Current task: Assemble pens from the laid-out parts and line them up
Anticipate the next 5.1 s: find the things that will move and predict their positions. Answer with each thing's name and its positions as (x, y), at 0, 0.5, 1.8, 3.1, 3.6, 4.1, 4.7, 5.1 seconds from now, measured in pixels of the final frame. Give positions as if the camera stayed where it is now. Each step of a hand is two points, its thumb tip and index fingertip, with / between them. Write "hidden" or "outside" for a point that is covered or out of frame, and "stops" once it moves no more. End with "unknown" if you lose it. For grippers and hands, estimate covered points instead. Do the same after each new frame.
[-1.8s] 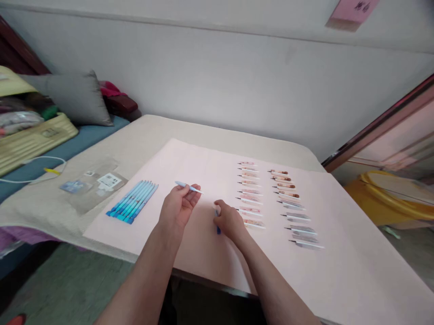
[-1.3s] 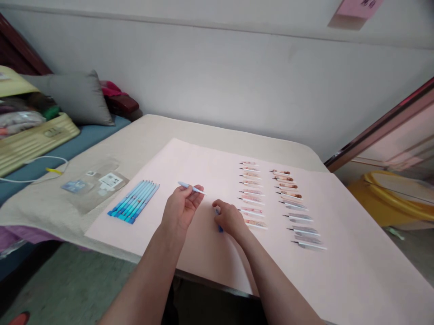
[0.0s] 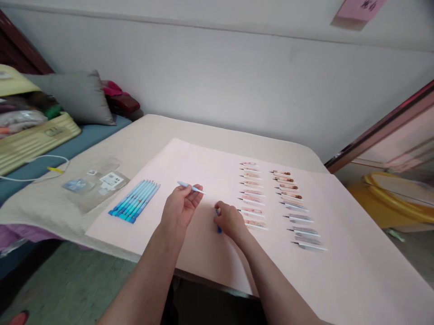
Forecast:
light blue pen front section with refill: (188, 186) (188, 186) (188, 186) (187, 185) (189, 185) (192, 180) (200, 176) (200, 176)
dark blue pen barrel: (218, 221) (218, 222) (214, 215) (213, 218) (223, 204) (223, 207) (228, 207) (227, 206)
left hand: (192, 186)/(188, 186) (192, 186)/(188, 186) (191, 186)/(187, 185) (190, 186)/(187, 185) (193, 185)/(190, 185) (200, 182)/(194, 180) (211, 181)/(203, 178) (210, 182)/(204, 178)
right hand: (220, 217)/(216, 209) (221, 219)/(214, 209) (219, 215)/(210, 208) (215, 215)/(206, 206) (222, 200)/(217, 191) (222, 204)/(215, 196) (224, 203)/(223, 199) (225, 202)/(224, 199)

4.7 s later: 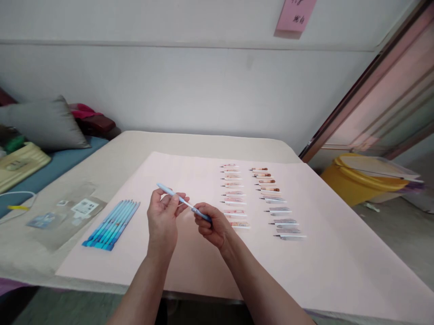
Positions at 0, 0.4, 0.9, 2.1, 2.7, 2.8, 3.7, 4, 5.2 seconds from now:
light blue pen front section with refill: (168, 190) (168, 191) (172, 192) (180, 194) (183, 194) (179, 196) (181, 200) stops
dark blue pen barrel: (203, 216) (202, 215) (202, 214) (194, 207) (194, 206) (192, 207) (190, 209) (189, 211) (197, 218)
left hand: (178, 194)/(172, 192) (178, 195)/(173, 192) (183, 195)/(177, 192) (190, 199)/(190, 198) (188, 196)/(193, 198) (186, 197)/(191, 202) (181, 195)/(181, 195) (181, 197)/(178, 194) (183, 197)/(177, 193)
right hand: (199, 212)/(198, 208) (199, 211)/(199, 208) (199, 210)/(199, 208) (196, 206)/(199, 213) (196, 206)/(193, 214) (194, 208)/(190, 215) (192, 211)/(189, 220) (191, 212)/(189, 222) (197, 206)/(191, 217)

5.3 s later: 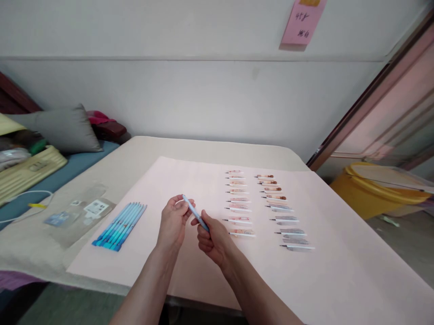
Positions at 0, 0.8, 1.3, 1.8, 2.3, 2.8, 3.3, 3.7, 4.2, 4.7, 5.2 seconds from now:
light blue pen front section with refill: (189, 204) (182, 200) (177, 195) (186, 194) (185, 193) (159, 206) (145, 210) (144, 209) (147, 212) stops
dark blue pen barrel: (202, 223) (200, 221) (191, 220) (190, 225) (187, 222) hidden hidden hidden (132, 235) stops
left hand: (189, 200)/(184, 197) (188, 200)/(187, 200) (182, 198)/(183, 196) (188, 198)/(192, 198) (187, 198)/(190, 195) (156, 212)/(158, 212) (141, 218)/(139, 218) (148, 211)/(145, 214) (194, 213)/(191, 220) (214, 227)/(212, 229) (221, 234)/(219, 240)
right hand: (203, 210)/(196, 222) (209, 207)/(200, 220) (194, 233)/(190, 216) (190, 239)/(185, 221) (189, 243)/(182, 222) (199, 226)/(194, 215) (204, 219)/(200, 213) (204, 218)/(201, 215) (255, 206)/(250, 206) (252, 238)/(246, 236) (249, 243)/(241, 237)

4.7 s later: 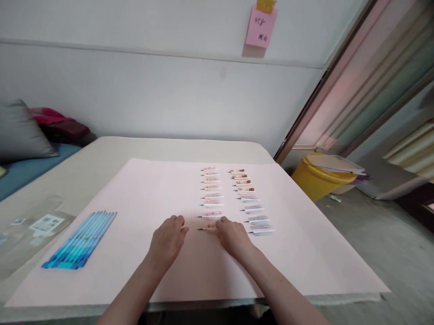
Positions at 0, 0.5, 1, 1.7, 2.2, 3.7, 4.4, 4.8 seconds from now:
thin white pen refill: (211, 230) (209, 233) (206, 232) (206, 232) (207, 231) (196, 230) (187, 223) (181, 220)
white pen front section: hidden hidden hidden hidden (183, 221) (187, 222) (177, 217) (170, 216)
left hand: (184, 226)/(183, 229) (191, 232)/(190, 238) (199, 239)/(199, 246) (205, 234)/(204, 234) (185, 220)/(183, 220) (193, 221)/(193, 223) (181, 218)/(179, 219) (174, 215)/(172, 217)
right hand: (222, 230)/(217, 230) (219, 236)/(213, 231) (215, 235)/(211, 232) (208, 236)/(206, 241) (220, 237)/(216, 234) (204, 233)/(203, 241) (219, 216)/(221, 222) (219, 227)/(218, 229)

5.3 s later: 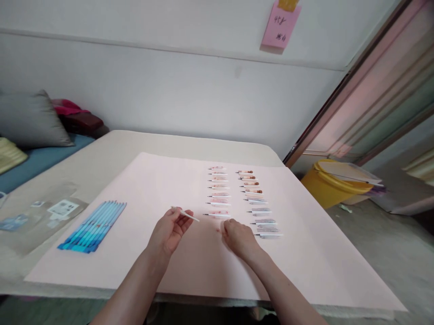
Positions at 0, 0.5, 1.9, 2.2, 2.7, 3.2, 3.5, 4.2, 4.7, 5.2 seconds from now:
peach patterned pen barrel: (220, 229) (207, 228) (205, 226) (202, 228) (197, 226) (194, 226) (194, 226) (195, 227) (199, 236) (195, 227)
white pen front section: (177, 209) (175, 209) (186, 209) (187, 208) (187, 207) (185, 208) (185, 211) (186, 212) (188, 211) (185, 208)
left hand: (183, 209)/(179, 210) (181, 209)/(179, 210) (191, 208)/(193, 212) (191, 207)/(194, 210) (192, 207)/(191, 208) (187, 205)/(188, 207) (186, 204)/(187, 206) (185, 205)/(183, 201) (186, 204)/(185, 198) (189, 207)/(188, 215)
right hand: (226, 229)/(226, 232) (213, 234)/(212, 235) (208, 226)/(205, 226) (202, 231)/(198, 235) (199, 231)/(194, 238) (198, 232)/(194, 240) (198, 231)/(195, 243) (197, 232)/(197, 245) (199, 229)/(195, 239) (198, 231)/(194, 239)

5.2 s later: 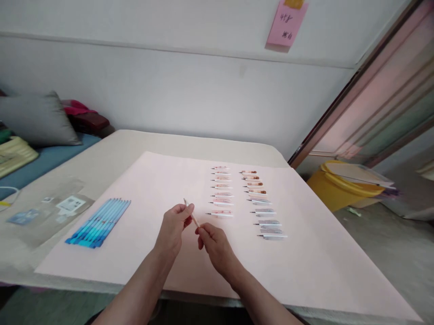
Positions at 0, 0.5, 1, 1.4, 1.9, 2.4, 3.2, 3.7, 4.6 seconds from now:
peach patterned pen barrel: (197, 226) (204, 231) (202, 230) (200, 226) (201, 230) (196, 228) (193, 230) (191, 229) hidden
white pen front section: (188, 207) (193, 207) (191, 206) (190, 205) (191, 206) (183, 203) (190, 205) (194, 205) (130, 206)
left hand: (192, 205)/(191, 213) (193, 204)/(198, 209) (196, 206)/(199, 213) (195, 206)/(197, 213) (197, 207)/(200, 213) (187, 201)/(190, 202) (196, 206)/(199, 208) (198, 213)/(200, 208) (132, 208)/(128, 210)
right hand: (200, 229)/(197, 238) (204, 224)/(199, 234) (203, 225)/(198, 235) (201, 227)/(198, 235) (203, 225)/(198, 235) (205, 223)/(197, 229) (193, 253)/(188, 245) (197, 252)/(186, 233) (201, 249)/(196, 247)

